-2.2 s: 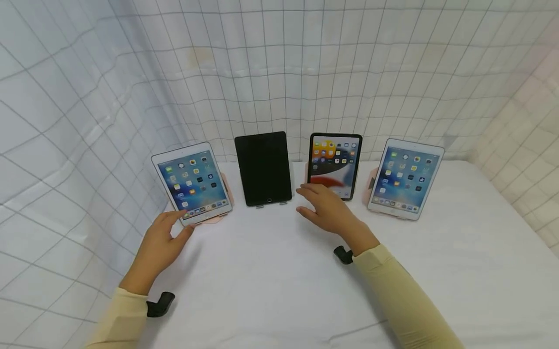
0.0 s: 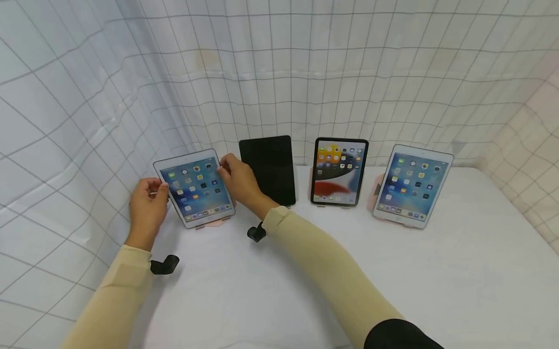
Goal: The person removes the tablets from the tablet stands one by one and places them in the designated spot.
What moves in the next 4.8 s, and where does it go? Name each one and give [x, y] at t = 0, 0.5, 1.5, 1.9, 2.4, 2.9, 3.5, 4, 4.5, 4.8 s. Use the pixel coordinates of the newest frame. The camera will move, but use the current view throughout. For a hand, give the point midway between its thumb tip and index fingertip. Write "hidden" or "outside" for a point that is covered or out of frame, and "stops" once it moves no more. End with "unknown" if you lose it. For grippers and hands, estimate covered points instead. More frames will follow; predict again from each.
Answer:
white tablet: [195, 188] [192, 192] [196, 240] [191, 255] [190, 271] stops
left hand: [155, 183] [153, 184] [160, 217] [159, 231] [161, 247] [162, 251] [162, 249] [186, 222] [222, 180] [228, 168]
right hand: [211, 167] [210, 173] [216, 214] [214, 229] [214, 244] [216, 250] [215, 252] [240, 212] [285, 160] [283, 153]

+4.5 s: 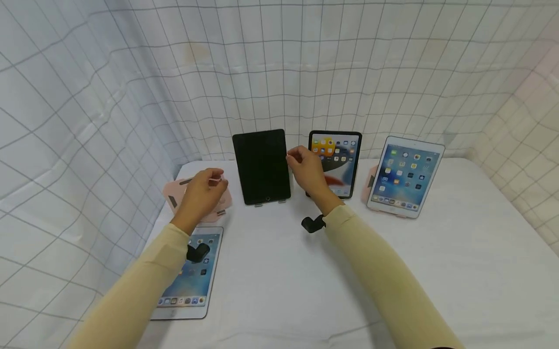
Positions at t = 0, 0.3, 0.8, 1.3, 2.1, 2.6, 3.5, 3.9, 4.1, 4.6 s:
black tablet with dark screen: [262, 167] [262, 167] [263, 167] [262, 168] [264, 180] [263, 194] [258, 217] [255, 227] [250, 233] [245, 248]
left hand: [216, 176] [222, 163] [228, 157] [228, 156] [228, 163] [228, 174] [224, 196] [220, 205] [216, 209] [214, 223]
right hand: [279, 155] [277, 148] [276, 146] [278, 147] [280, 157] [280, 173] [277, 193] [273, 202] [270, 209] [266, 222]

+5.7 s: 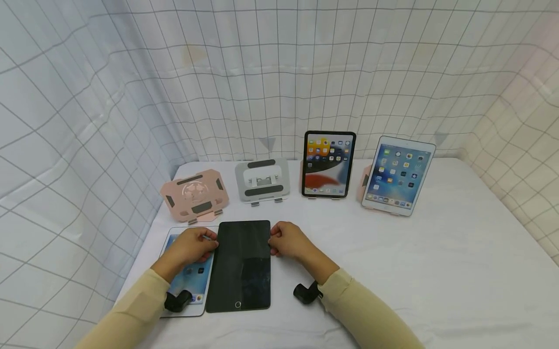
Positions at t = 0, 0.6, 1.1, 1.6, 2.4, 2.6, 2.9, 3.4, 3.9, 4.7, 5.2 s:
black tablet with colorful screen: [328, 164] [328, 164] [328, 164] [328, 164] [328, 164] [327, 164] [327, 165] [328, 166] [323, 181] [310, 221] [301, 242]
left hand: [209, 241] [210, 240] [218, 224] [263, 180] [291, 152] [292, 152] [296, 152] [296, 152] [289, 161] [273, 199] [266, 217]
right hand: [261, 238] [261, 240] [276, 218] [344, 172] [345, 150] [343, 150] [344, 150] [345, 153] [342, 164] [325, 199] [316, 219]

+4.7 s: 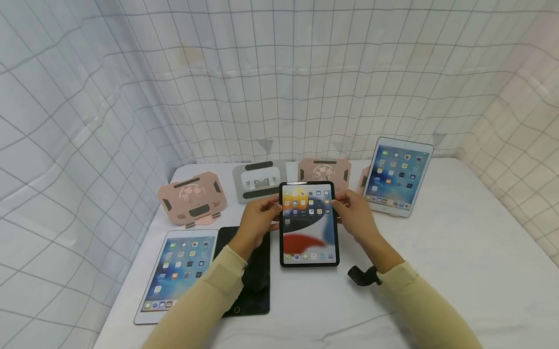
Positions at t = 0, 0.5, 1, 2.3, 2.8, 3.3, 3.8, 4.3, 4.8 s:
black tablet with colorful screen: [308, 223] [300, 244] [301, 258] [302, 268] stops
left hand: [271, 201] [264, 219] [264, 235] [268, 236] [308, 206] [357, 174] [365, 156] [367, 158] [358, 165]
right hand: [323, 200] [315, 221] [314, 234] [316, 239] [379, 201] [418, 174] [416, 167] [419, 166] [413, 170]

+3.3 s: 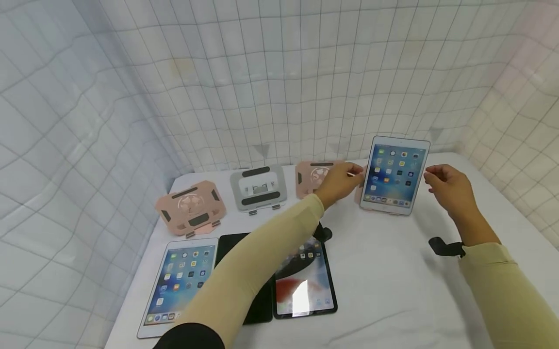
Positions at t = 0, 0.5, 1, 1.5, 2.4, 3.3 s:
white tablet: [395, 175] [394, 176] [396, 176] [389, 185] [364, 240] [363, 265]
left hand: [354, 174] [361, 156] [363, 158] [355, 166] [326, 215] [321, 241]
right hand: [415, 171] [413, 164] [416, 163] [410, 168] [377, 212] [370, 237]

